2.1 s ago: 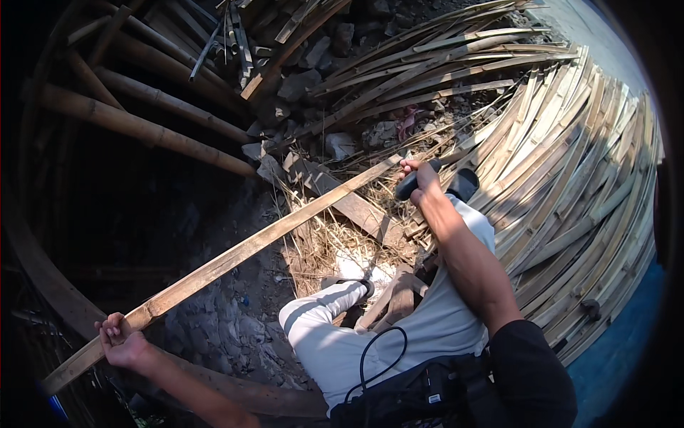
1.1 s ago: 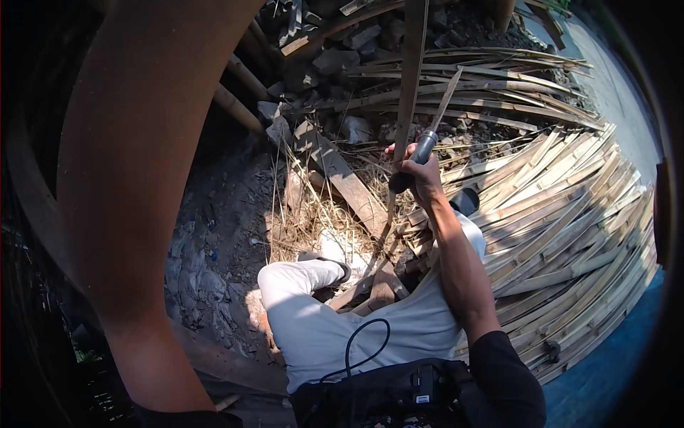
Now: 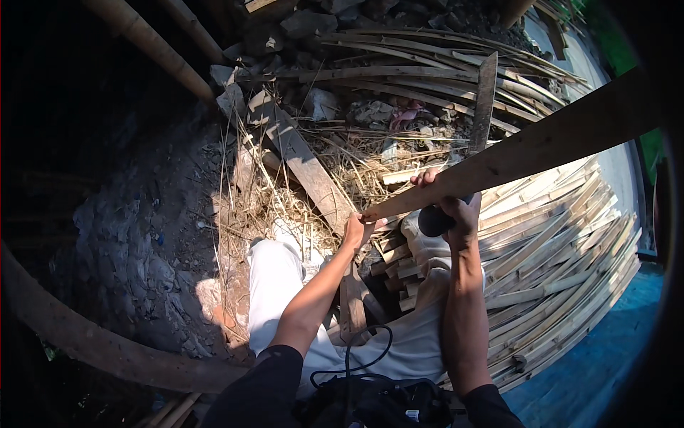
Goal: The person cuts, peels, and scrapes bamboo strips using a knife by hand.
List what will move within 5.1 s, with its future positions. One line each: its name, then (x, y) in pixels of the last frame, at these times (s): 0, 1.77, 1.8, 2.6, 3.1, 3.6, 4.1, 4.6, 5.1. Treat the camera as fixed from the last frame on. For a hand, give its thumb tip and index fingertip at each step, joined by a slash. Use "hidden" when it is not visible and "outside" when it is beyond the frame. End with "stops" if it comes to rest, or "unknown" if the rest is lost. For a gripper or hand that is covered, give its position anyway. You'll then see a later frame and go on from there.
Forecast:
long bamboo strip: (502, 163) (126, 147) (127, 149) (125, 121) (133, 112) (129, 137) (119, 161) (118, 155) (506, 64)
machete knife with black handle: (479, 131) (378, 119) (381, 116) (353, 200) (371, 250) (357, 244) (350, 236) (357, 231) (523, 119)
left hand: (385, 218)/(367, 218) (164, 89)/(182, 141) (154, 96)/(171, 145) (166, 95)/(172, 130) (181, 88)/(186, 125) (169, 99)/(179, 140) (151, 112)/(162, 155) (187, 112)/(194, 151) (523, 89)/(498, 102)
right hand: (445, 196)/(435, 179) (352, 201)/(374, 193) (361, 199)/(382, 194) (346, 233)/(349, 256) (364, 249)/(365, 257) (341, 258)/(345, 258) (334, 246)/(340, 251) (345, 239)/(344, 245) (395, 197)/(410, 165)

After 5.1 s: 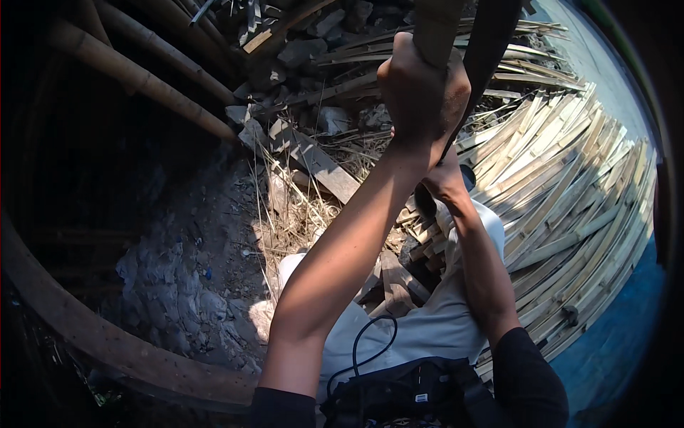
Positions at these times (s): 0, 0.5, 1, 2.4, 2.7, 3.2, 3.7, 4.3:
long bamboo strip: (436, 32) (499, 112) (495, 144) (499, 159) (503, 161) (505, 166) (505, 167) (505, 173)
machete knife with black handle: (479, 70) (506, 60) (481, 98) (471, 113) (474, 115) stops
left hand: (441, 42)/(429, 59) (401, 214)/(399, 184) (395, 205)/(393, 198) (394, 203)/(394, 202) (396, 204)/(397, 203) (392, 206)/(391, 206) (392, 205)/(393, 204) (394, 203)/(394, 211)
right hand: (400, 162)/(406, 136) (433, 164)/(435, 154) (435, 160)/(447, 144) (437, 172)/(446, 151) (438, 173)/(448, 150) (436, 180)/(446, 157) (433, 175)/(443, 155) (432, 182)/(440, 158)

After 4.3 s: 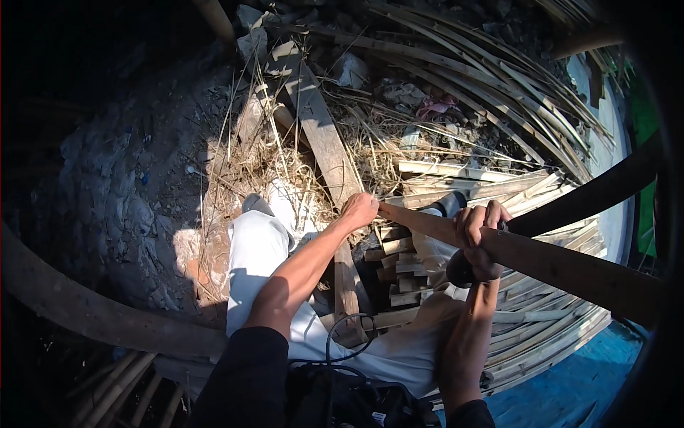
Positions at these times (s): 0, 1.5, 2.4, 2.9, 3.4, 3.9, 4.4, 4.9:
long bamboo strip: (518, 253) (518, 246) (518, 245) (517, 245) (520, 240) (512, 234) (513, 221) (508, 229)
machete knife with black handle: (550, 215) (547, 210) (546, 209) (543, 208) (547, 202) (545, 198) (545, 206) (543, 212)
left hand: (376, 197)/(371, 204) (368, 196)/(365, 202) (372, 197)/(371, 198) (371, 197)/(367, 200) (372, 193)/(368, 202) (367, 194)/(361, 203) (377, 213)/(380, 194) (365, 202)/(367, 200)
right hand: (468, 246)/(486, 218) (467, 230)/(482, 219) (468, 227)/(482, 219) (466, 230)/(486, 218) (467, 226)/(481, 216) (457, 231)/(478, 211) (477, 229)/(490, 208) (469, 228)/(483, 212)

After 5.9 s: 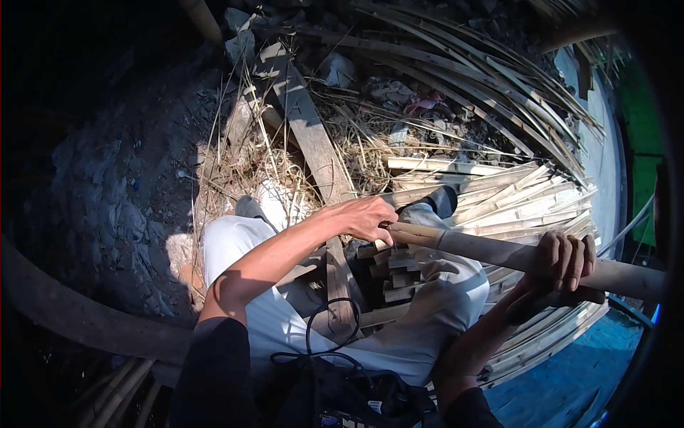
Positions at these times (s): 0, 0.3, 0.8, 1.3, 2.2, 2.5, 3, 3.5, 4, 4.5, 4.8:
long bamboo strip: (524, 258) (529, 267) (534, 266) (528, 263) (523, 251) (518, 250) (517, 258) (522, 259) (582, 222) outside hidden
machete knife with black handle: (540, 297) (561, 305) (571, 300) (569, 294) (575, 299) (570, 292) (568, 288) (565, 292) (537, 261) (508, 189) (465, 146)
left hand: (389, 240)/(380, 221) (398, 265)/(393, 251) (398, 264)/(389, 257) (395, 247)/(386, 243) (381, 222)/(374, 226) (379, 205)/(374, 214) (338, 159)/(338, 171) (318, 181)/(316, 181) (502, 127)/(460, 54) unknown
right hand: (602, 300)/(589, 270) (612, 283)/(603, 256) (613, 282)/(602, 249) (607, 283)/(599, 257) (597, 259)/(593, 250) (594, 265)/(588, 255) (591, 266)/(585, 259) (589, 267)/(580, 258) (572, 236)/(560, 217) (431, 218)/(406, 185) (417, 173)/(408, 176)

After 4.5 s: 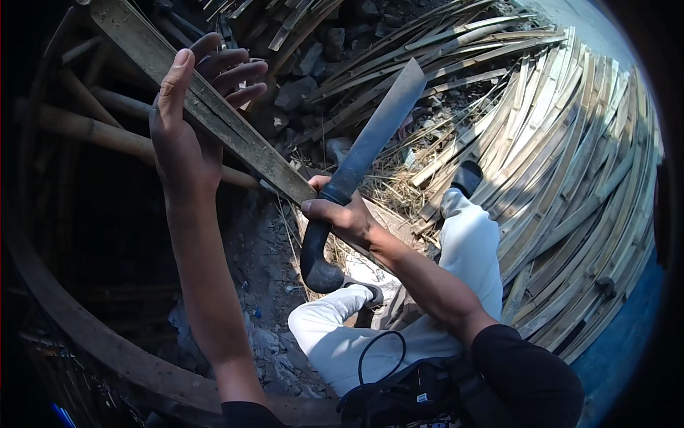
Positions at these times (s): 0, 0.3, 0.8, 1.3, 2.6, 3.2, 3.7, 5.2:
long bamboo strip: (240, 137) (202, 202) (210, 224) (196, 231) (220, 232) (186, 227) (192, 137) (203, 250)
machete knife with black handle: (361, 155) (381, 144) (379, 196) (332, 230) (286, 231) (326, 211) (320, 125) (370, 254)
left hand: (182, 54)/(217, 46) (127, 147)/(147, 150) (161, 201)/(183, 213) (183, 208)/(208, 225) (171, 215)/(198, 234) (183, 203)/(205, 217) (211, 128)/(243, 134) (92, 267)/(111, 281)
right hand: (304, 204)/(304, 201) (365, 184)/(365, 189) (382, 214)/(400, 215) (355, 250)/(367, 254) (331, 259)/(347, 261) (337, 243)/(353, 246) (318, 206)/(332, 190) (365, 247)/(367, 251)

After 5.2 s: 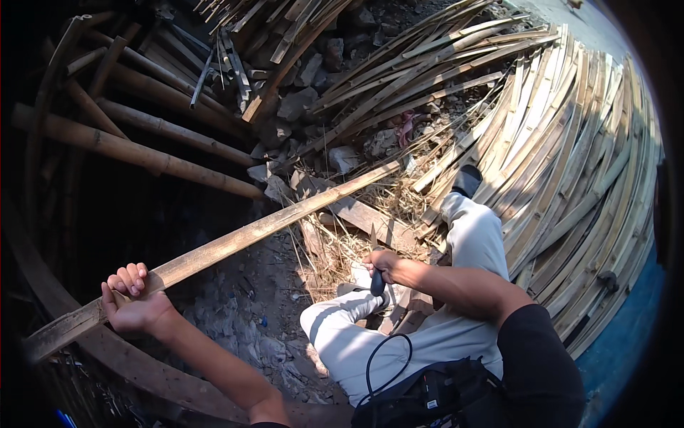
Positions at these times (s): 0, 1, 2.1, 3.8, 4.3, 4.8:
long bamboo strip: (214, 251) (161, 264) (200, 256) (228, 257) outside (617, 104)
machete knife with black handle: (375, 257) (326, 248) (278, 257) (321, 181) outside (638, 151)
left hand: (104, 267)/(122, 281) (58, 235)/(75, 258) (68, 245)/(78, 276) unknown
right hand: (370, 250)/(372, 253) (354, 276)/(371, 284) (317, 290)/(338, 292) (334, 253)/(345, 224) (357, 1)/(425, 18) (610, 121)/(604, 137)

